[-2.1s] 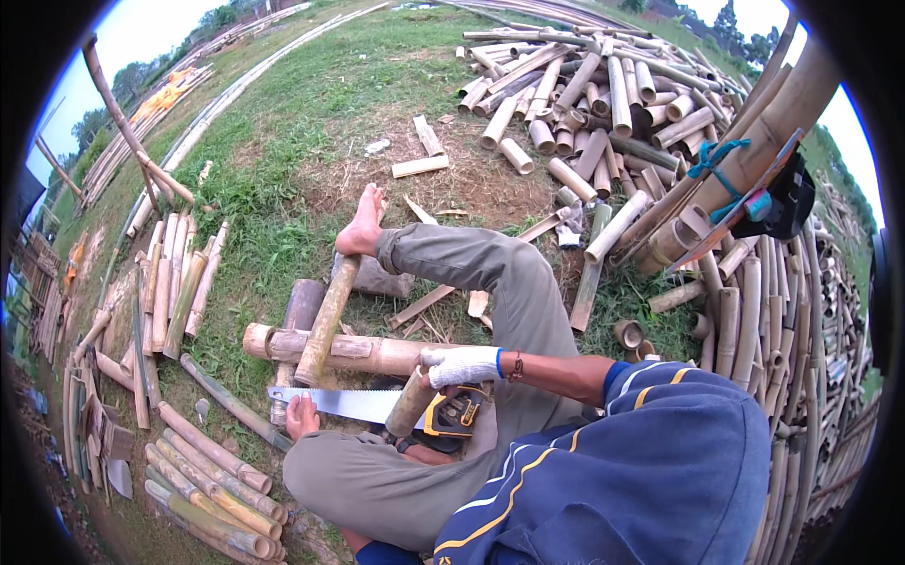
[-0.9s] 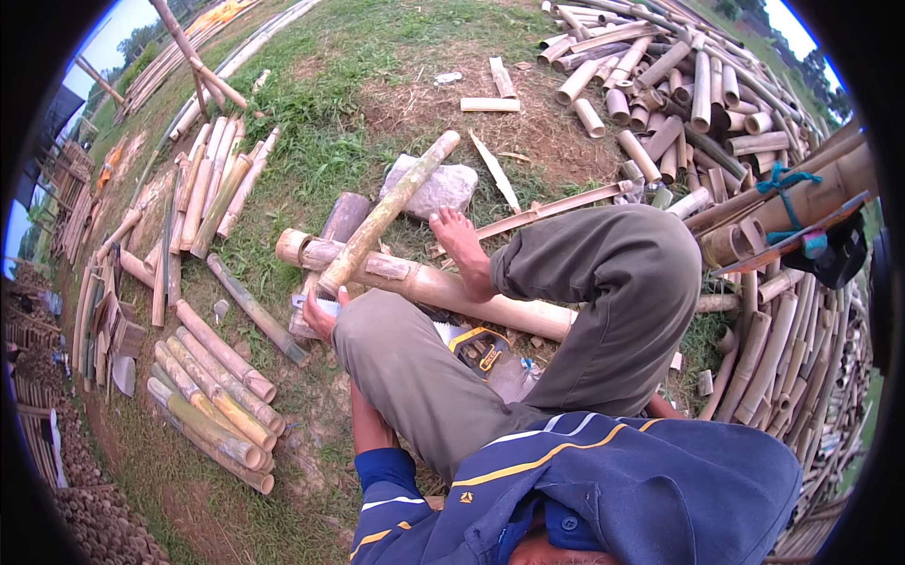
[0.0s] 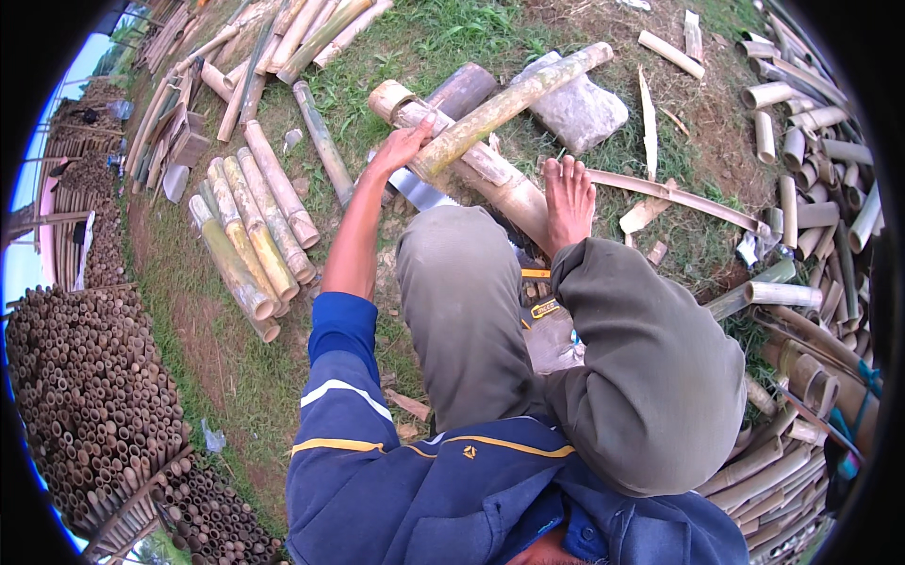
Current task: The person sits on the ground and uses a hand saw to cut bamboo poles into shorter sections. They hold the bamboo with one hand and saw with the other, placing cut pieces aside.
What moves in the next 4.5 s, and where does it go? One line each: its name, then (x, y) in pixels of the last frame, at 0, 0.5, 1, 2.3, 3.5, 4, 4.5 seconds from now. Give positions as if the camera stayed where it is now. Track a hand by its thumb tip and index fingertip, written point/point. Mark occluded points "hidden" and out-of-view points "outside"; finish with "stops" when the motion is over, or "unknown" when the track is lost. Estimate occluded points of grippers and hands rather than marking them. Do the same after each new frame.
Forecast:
yellow-green mottled bamboo section: (512, 107) (522, 90) (379, 143) (218, 270) (205, 277) stops
left hand: (445, 126)/(434, 134) (466, 169)/(442, 141) (404, 243)/(397, 240) (245, 292)/(239, 295) (332, 287)/(314, 277) (463, 261)/(463, 255) (410, 224)/(418, 225)
right hand: (563, 198)/(555, 160) (568, 199)/(559, 163) (574, 194)/(571, 159) (570, 174)/(587, 146) (570, 189)/(560, 154) (558, 191)/(550, 163) (601, 232)/(602, 210)

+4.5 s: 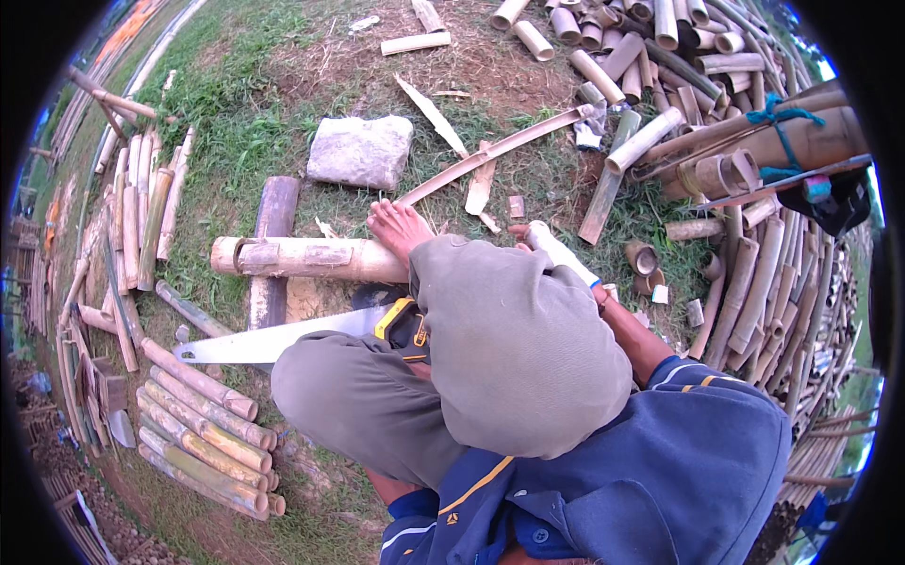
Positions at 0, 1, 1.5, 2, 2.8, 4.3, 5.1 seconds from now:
hand saw with yellow and black handle: (318, 336) (683, 99) (650, 201) (620, 197) stops
long thin split bamboo strip: (492, 151) (492, 151) (492, 151) (492, 151) (492, 151) (511, 160) (528, 170)
left hand: (310, 341)/(317, 337) (375, 196)/(378, 173) (384, 213)/(387, 194) (383, 237)/(383, 216) (345, 248)/(344, 225) (261, 243)/(259, 240) (272, 241)/(271, 236)
right hand: (461, 231)/(450, 213) (657, 100)/(659, 88) (652, 173)/(662, 166) (519, 278)/(522, 255) (497, 243)/(506, 240) (476, 178)/(471, 174) (495, 229)/(500, 219)

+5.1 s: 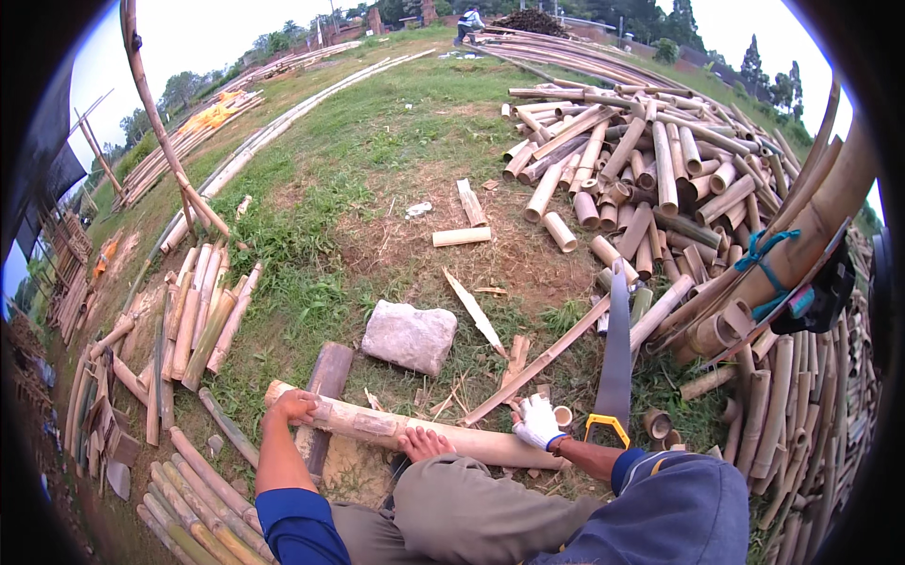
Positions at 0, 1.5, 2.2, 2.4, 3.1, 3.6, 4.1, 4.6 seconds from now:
right hand: (514, 413)/(518, 403) (515, 429)/(521, 423) stops

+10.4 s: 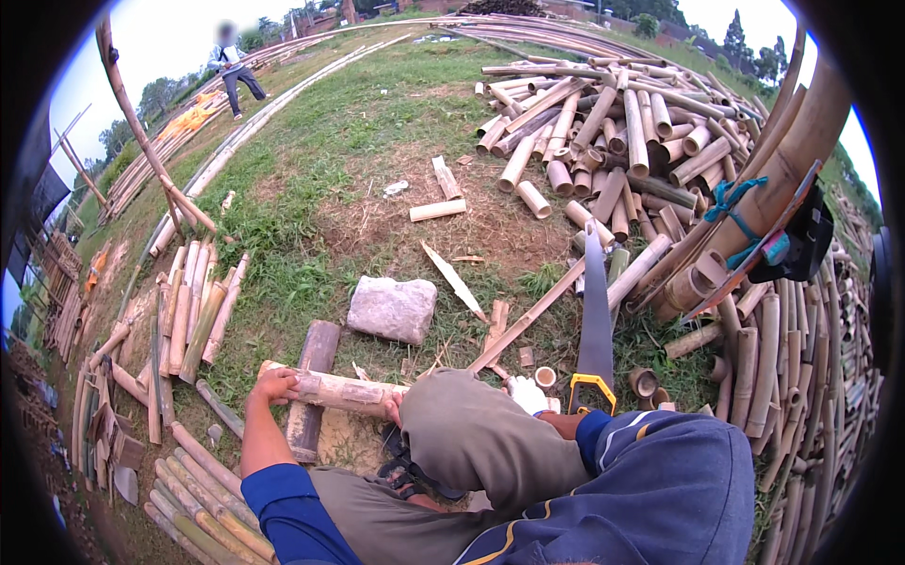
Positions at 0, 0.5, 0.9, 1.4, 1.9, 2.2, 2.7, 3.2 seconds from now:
left hand: (300, 377)/(300, 375) (302, 373)/(302, 369) (301, 374)/(300, 370) (302, 373)/(302, 371) (303, 375)/(302, 373) (302, 375)/(301, 372) (277, 391)/(277, 388) (230, 433)/(234, 433)
right hand: (506, 391)/(511, 384) (508, 390)/(514, 383) (508, 391)/(514, 383) (507, 390)/(514, 382) (509, 391)/(515, 384) (511, 395)/(515, 388) (619, 454)/(625, 437) (642, 498)/(656, 512)

